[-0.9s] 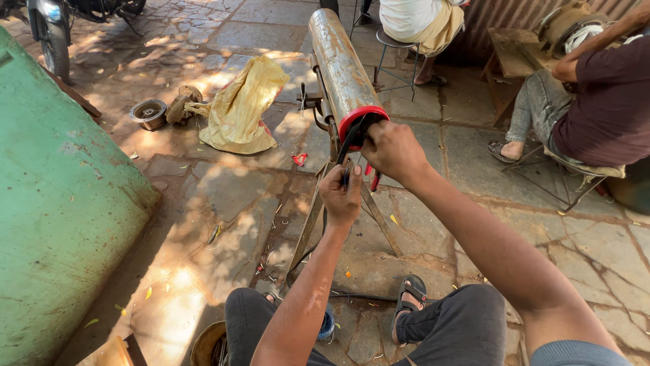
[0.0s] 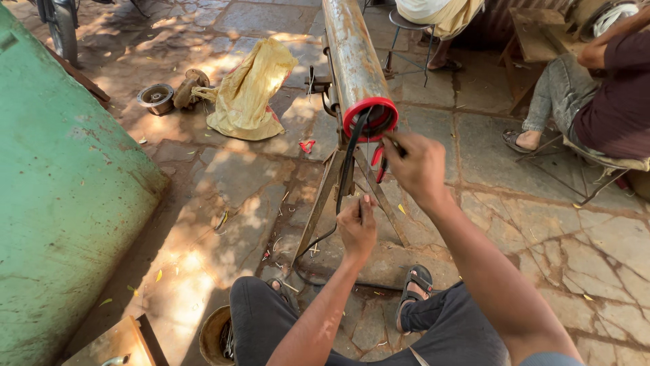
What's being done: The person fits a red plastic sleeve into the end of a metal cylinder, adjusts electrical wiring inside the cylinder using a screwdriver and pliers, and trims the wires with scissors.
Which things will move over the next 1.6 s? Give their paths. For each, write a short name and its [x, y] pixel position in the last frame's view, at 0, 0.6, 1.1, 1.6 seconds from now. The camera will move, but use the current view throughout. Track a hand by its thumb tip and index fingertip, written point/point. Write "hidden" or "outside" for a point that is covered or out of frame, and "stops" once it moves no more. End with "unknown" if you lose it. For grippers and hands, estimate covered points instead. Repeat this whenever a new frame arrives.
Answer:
red-handled scissors: [419, 359] [419, 359] [472, 331] [425, 227]
black electrical cable: [348, 158] [339, 160] [350, 124] [336, 209]
left hand: [367, 195]/[372, 205] [349, 193]/[349, 191] [366, 129]/[362, 126] [351, 134]/[346, 135]

